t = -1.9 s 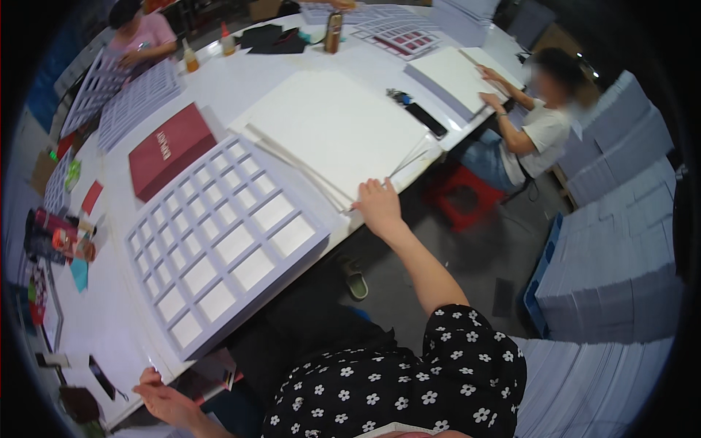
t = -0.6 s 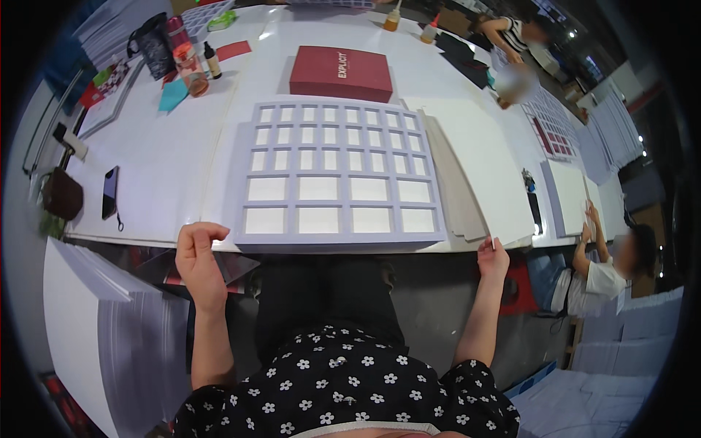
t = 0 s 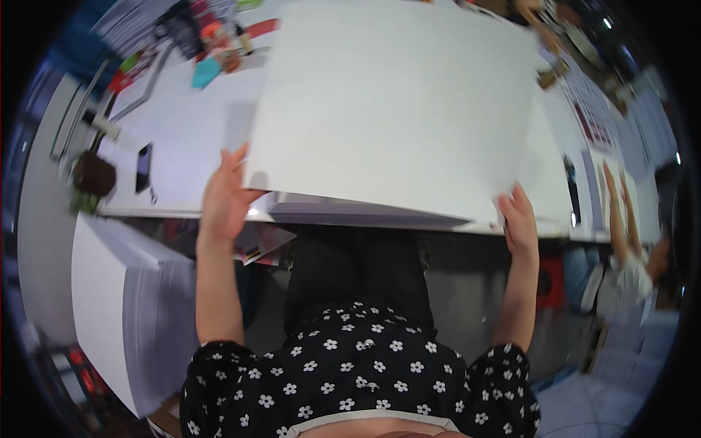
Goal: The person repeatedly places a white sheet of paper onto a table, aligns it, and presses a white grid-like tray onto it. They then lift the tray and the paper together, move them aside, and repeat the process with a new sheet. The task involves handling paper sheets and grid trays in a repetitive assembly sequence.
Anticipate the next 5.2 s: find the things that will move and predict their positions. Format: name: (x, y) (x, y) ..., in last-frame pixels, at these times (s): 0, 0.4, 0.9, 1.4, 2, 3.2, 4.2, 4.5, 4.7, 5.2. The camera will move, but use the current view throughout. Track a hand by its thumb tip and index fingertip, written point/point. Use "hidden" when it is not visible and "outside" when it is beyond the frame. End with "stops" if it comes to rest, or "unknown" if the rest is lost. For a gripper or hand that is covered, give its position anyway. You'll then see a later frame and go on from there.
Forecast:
large white paper sheet: (396, 107) (399, 122) (386, 129) (385, 129) (382, 129) (377, 136) stops
left hand: (228, 150)/(254, 142) (264, 161)/(258, 139) (264, 171)/(256, 148) (266, 171)/(257, 149) (267, 168)/(257, 148) (271, 174)/(260, 152) (279, 179)/(271, 151) (275, 178)/(275, 151) (278, 180)/(277, 153) (276, 183)/(272, 159)
right hand: (502, 193)/(499, 176) (490, 184)/(495, 173) (474, 203)/(480, 181) (472, 204)/(477, 183) (472, 202)/(477, 184) (426, 241)/(439, 211) (387, 239)/(383, 208) (389, 237)/(385, 207) (390, 236)/(385, 207) (386, 241)/(384, 207)

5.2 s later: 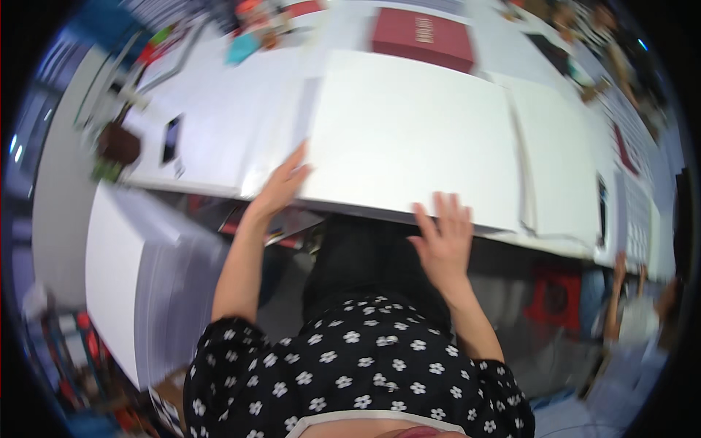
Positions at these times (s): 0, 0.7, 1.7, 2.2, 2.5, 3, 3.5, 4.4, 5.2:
large white paper sheet: (414, 134) (403, 136) (398, 136) (407, 143) (404, 142) (425, 145) (426, 137) (408, 133) (404, 132)
left hand: (309, 167)/(307, 142) (297, 165)/(298, 139) (298, 171)/(301, 138) (305, 175)/(310, 142) (314, 177)/(317, 144) (319, 176)/(319, 143) (314, 170)/(310, 146) (283, 171)/(295, 170) (260, 120)/(252, 110)
right hand: (415, 239)/(419, 205) (477, 220)/(507, 204) (487, 106)/(487, 106) (489, 105)/(498, 96) (437, 96)/(455, 78) (336, 88)/(341, 66) (337, 233)/(318, 188) (502, 213)/(504, 205) (502, 185)/(499, 175)

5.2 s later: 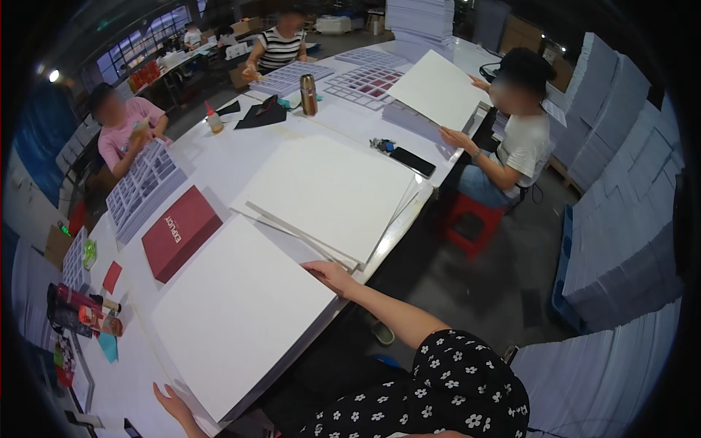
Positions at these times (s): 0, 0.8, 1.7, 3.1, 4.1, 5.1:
left hand: (165, 386)/(156, 383) (183, 383)/(172, 381) stops
right hand: (309, 270)/(302, 266) (319, 262)/(315, 259) (323, 253)/(320, 253) (324, 255)/(320, 255) (324, 252)/(321, 252) (321, 258)/(318, 255)

